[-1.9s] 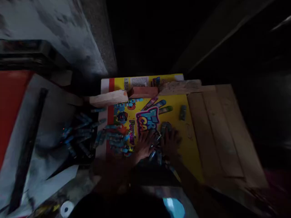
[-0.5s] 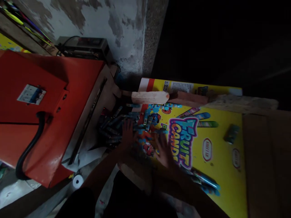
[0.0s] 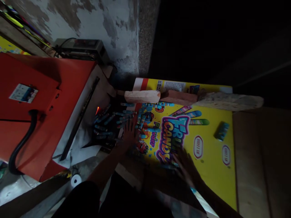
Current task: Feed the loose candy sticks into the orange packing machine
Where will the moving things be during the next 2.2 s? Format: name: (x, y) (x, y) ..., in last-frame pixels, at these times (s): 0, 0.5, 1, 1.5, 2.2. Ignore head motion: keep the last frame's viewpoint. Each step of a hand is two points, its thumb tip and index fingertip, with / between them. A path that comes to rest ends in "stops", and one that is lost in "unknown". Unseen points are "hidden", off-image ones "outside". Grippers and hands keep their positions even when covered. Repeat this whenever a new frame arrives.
loose blue candy sticks: (122, 123) (118, 124) (111, 121) (105, 125) (105, 125)
bunch of blue candy sticks: (178, 168) (131, 133) (126, 119) (132, 120) (132, 116)
left hand: (137, 131)/(133, 121) (120, 126)/(121, 120) (105, 160)/(110, 156) (98, 163)/(104, 159) (161, 119)/(163, 111)
right hand: (175, 165)/(173, 155) (130, 133)/(131, 121) (118, 131)/(118, 121) (129, 152)/(124, 146) (226, 124)/(241, 122)

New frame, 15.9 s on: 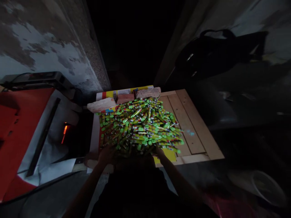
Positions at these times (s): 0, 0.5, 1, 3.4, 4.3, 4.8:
pile of green candy sticks: (140, 128) (139, 127) (140, 129) (134, 126) stops
handful of green candy sticks: hidden hidden (129, 153) (99, 149) (98, 149) (76, 136)

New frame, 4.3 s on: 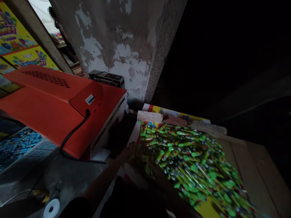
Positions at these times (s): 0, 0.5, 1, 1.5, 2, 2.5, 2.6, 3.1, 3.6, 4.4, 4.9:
pile of green candy sticks: (189, 160) (189, 160) (182, 152) (187, 160) (184, 150) (180, 148) (179, 147) (183, 150) (184, 150) (186, 155) (185, 155)
handful of green candy sticks: (141, 159) (123, 133) (118, 130) (118, 130) (118, 130) hidden hidden hidden hidden hidden hidden
right hand: (147, 158)/(146, 162) (126, 133)/(127, 135) (152, 150)/(156, 144) (165, 149)/(173, 145) (148, 143)/(152, 136) (145, 139)/(146, 132) (144, 136)/(145, 129) (145, 138)/(146, 130) (145, 134)/(147, 128) (166, 136)/(171, 132) (148, 143)/(149, 136)

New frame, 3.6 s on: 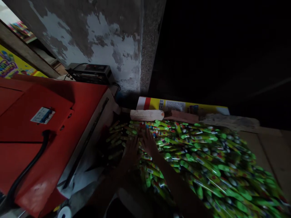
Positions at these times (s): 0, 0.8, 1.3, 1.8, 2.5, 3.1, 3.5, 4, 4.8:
pile of green candy sticks: (198, 163) (200, 169) (199, 169) (194, 165) (188, 157) (193, 158) (195, 161) (200, 169) (192, 174)
left hand: (140, 151)/(138, 139) (137, 146)/(137, 137) (141, 148)/(140, 138) (136, 147)/(134, 136) (134, 133)/(133, 125) (145, 137)/(146, 129) (143, 145)/(143, 132) (140, 153)/(141, 141) (139, 167)/(140, 150)
right hand: (143, 139)/(144, 131) (169, 139)/(176, 132) (147, 150)/(148, 140) (143, 149)/(143, 140) (147, 132)/(152, 124) (146, 136)/(148, 128) (147, 134)/(150, 127) (144, 154)/(148, 143) (140, 168)/(141, 155)

